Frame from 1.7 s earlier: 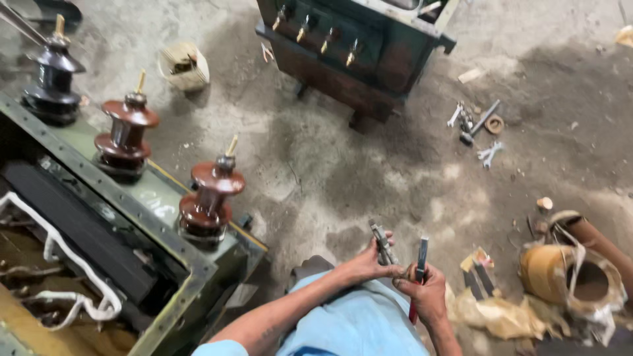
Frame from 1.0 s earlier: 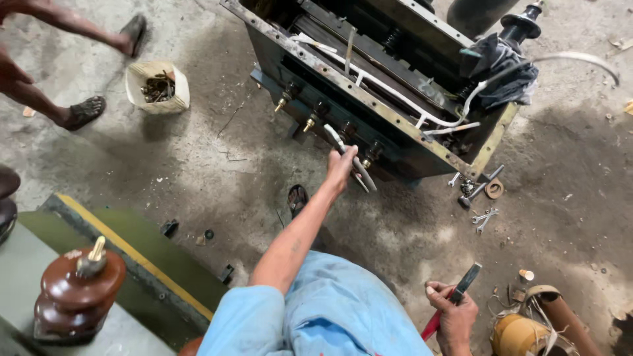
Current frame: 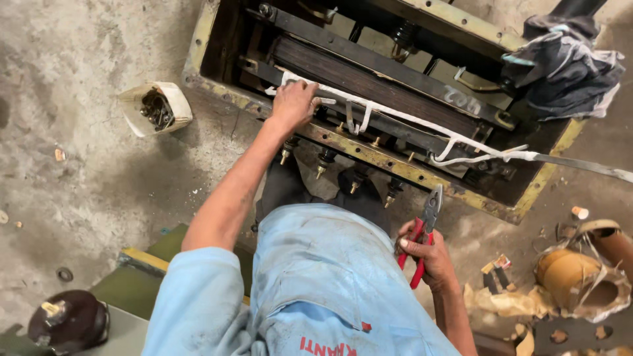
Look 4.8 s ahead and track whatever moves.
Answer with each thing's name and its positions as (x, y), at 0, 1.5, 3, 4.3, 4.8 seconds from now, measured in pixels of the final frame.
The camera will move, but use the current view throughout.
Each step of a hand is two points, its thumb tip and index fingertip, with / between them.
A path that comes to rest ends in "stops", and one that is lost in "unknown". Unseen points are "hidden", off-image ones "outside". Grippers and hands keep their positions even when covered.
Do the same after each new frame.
red-handled pliers: (423, 232) (315, 118) (300, 126) (277, 139) (274, 140)
white-taped lead wire end: (280, 86) (240, 50) (240, 63) (229, 63) (237, 67)
left hand: (320, 98)/(316, 87) (286, 91)/(300, 83) (276, 109)/(298, 102) (264, 92)/(273, 88) (267, 94)/(280, 86)
right hand: (403, 241)/(403, 229) (318, 146)/(327, 130) (307, 150)/(310, 141) (267, 164)/(263, 141) (263, 155)/(266, 141)

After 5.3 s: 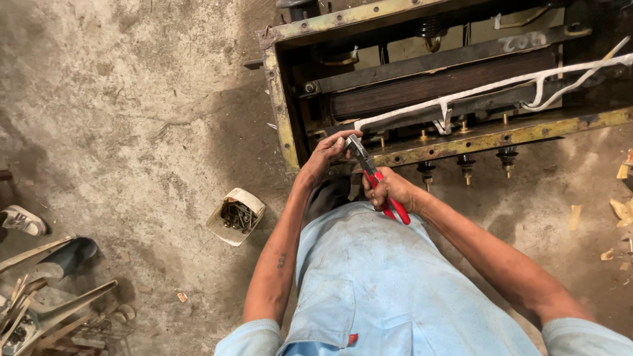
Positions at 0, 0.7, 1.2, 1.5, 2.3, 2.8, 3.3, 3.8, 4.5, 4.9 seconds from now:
red-handled pliers: (374, 176) (372, 178) (364, 171) (363, 169) (362, 171) (357, 170) (358, 170) (416, 189) (433, 205) (456, 208)
white-taped lead wire end: (352, 137) (348, 142) (341, 134) (338, 134) (338, 132) (338, 130) (342, 127) (343, 139) (374, 121) (378, 128)
left hand: (346, 139)/(359, 136) (342, 139)/(352, 143) (332, 123)/(348, 141) (331, 123)/(341, 139) (328, 124)/(341, 135) (328, 120)/(344, 131) (335, 116)/(348, 130) (334, 134)/(347, 133) (379, 118)/(377, 127) (378, 135)/(384, 130)
right hand: (378, 202)/(369, 186) (371, 187)/(368, 181) (371, 193)/(362, 181) (363, 190)/(352, 179) (362, 192)/(357, 178) (364, 186)/(353, 177) (371, 180)/(356, 174) (412, 207)/(401, 187) (422, 223)/(418, 200) (443, 226)/(441, 203)

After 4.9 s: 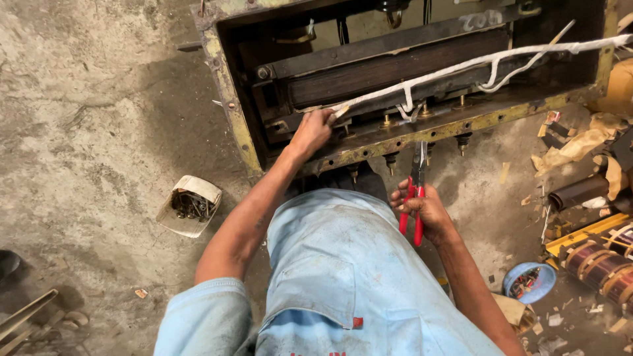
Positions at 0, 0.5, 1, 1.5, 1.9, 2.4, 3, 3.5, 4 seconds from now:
red-handled pliers: (415, 191) (398, 171) (372, 174) (388, 169) (386, 187) (399, 171) (403, 168) (406, 170) (405, 162)
white-taped lead wire end: (337, 112) (317, 112) (334, 141) (337, 131) (339, 124) (322, 129) (311, 122) (312, 117) (311, 116)
left hand: (337, 119)/(342, 113) (317, 115)/(324, 124) (325, 147)/(323, 147) (330, 132)/(328, 128) (342, 128)/(338, 130) (314, 131)/(326, 132) (312, 123)/(314, 132) stops
right hand: (404, 210)/(401, 187) (403, 199)/(381, 171) (379, 196)/(361, 185) (390, 192)/(379, 173) (384, 206)/(375, 182) (398, 194)/(387, 168) (400, 189)/(390, 164) (405, 191)/(394, 167) (404, 183)/(394, 160)

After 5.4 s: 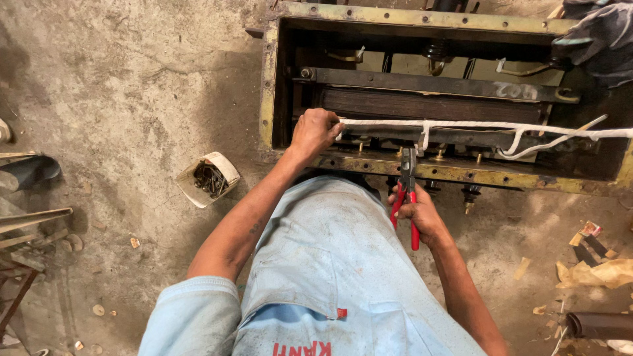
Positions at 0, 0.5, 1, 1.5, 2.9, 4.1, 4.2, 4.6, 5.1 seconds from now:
left hand: (340, 125)/(336, 123) (342, 125)/(333, 125) (345, 130)/(336, 124) (322, 121)/(317, 120) (338, 127)/(338, 129) (339, 126)/(337, 126) (338, 127)/(338, 125) (339, 125)/(339, 124) (330, 131)/(340, 120)

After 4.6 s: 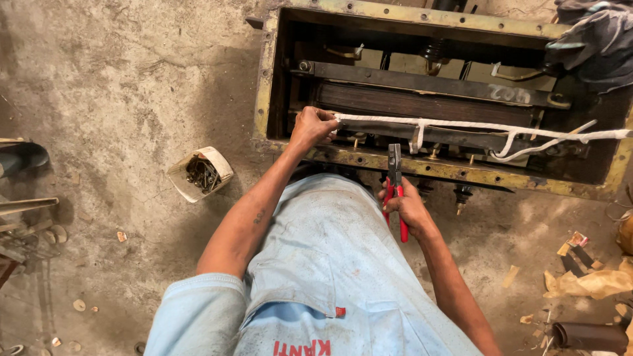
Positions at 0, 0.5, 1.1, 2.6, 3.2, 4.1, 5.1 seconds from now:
red-handled pliers: (395, 189) (393, 195) (361, 184) (377, 202) (387, 200) (405, 183) (360, 177)
white-taped lead wire end: (334, 120) (333, 124) (340, 133) (379, 167) (383, 162) (396, 161) (376, 150)
left hand: (336, 122)/(335, 121) (326, 127)/(336, 117) (337, 139)/(343, 135) (365, 169)/(364, 173) (369, 170)/(370, 171) (381, 179)/(387, 178) (370, 160)/(387, 152)
right hand: (388, 209)/(386, 185) (386, 213)/(383, 191) (358, 208)/(352, 184) (366, 213)/(370, 217) (378, 205)/(385, 212) (399, 196)/(418, 182) (349, 177)/(375, 184)

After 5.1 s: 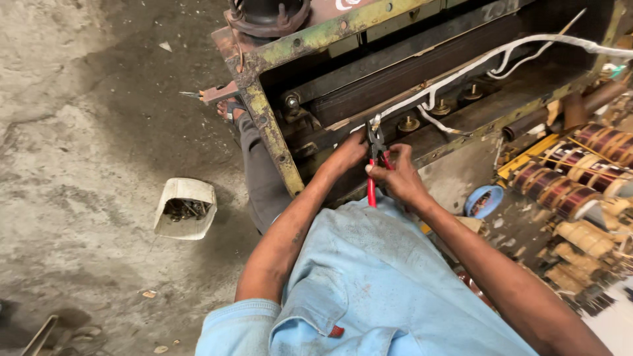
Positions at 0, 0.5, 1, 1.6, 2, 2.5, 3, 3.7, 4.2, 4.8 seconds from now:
red-handled pliers: (377, 159) (353, 158) (348, 151) (351, 155) (375, 169) (383, 172) (383, 166) (381, 169) (387, 165) (391, 166)
white-taped lead wire end: (376, 123) (354, 123) (345, 119) (348, 116) (354, 127) (355, 130) (363, 125) (352, 131) (354, 137) (370, 137)
left hand: (377, 138)/(385, 117) (344, 151)/(350, 141) (312, 139)/(320, 128) (282, 136)/(279, 121) (328, 147)/(333, 139) (339, 142)/(339, 142) (343, 143)/(340, 149) (351, 156)/(346, 157) (359, 157)/(361, 155) (345, 159)/(340, 161)
right hand: (372, 169)/(389, 155) (362, 179)/(330, 166) (350, 165)/(322, 144) (353, 160)/(334, 147) (382, 187)/(361, 173) (399, 189)/(373, 181) (397, 172)/(375, 163) (383, 176)/(369, 173) (389, 175)/(382, 175) (407, 176)/(386, 166)

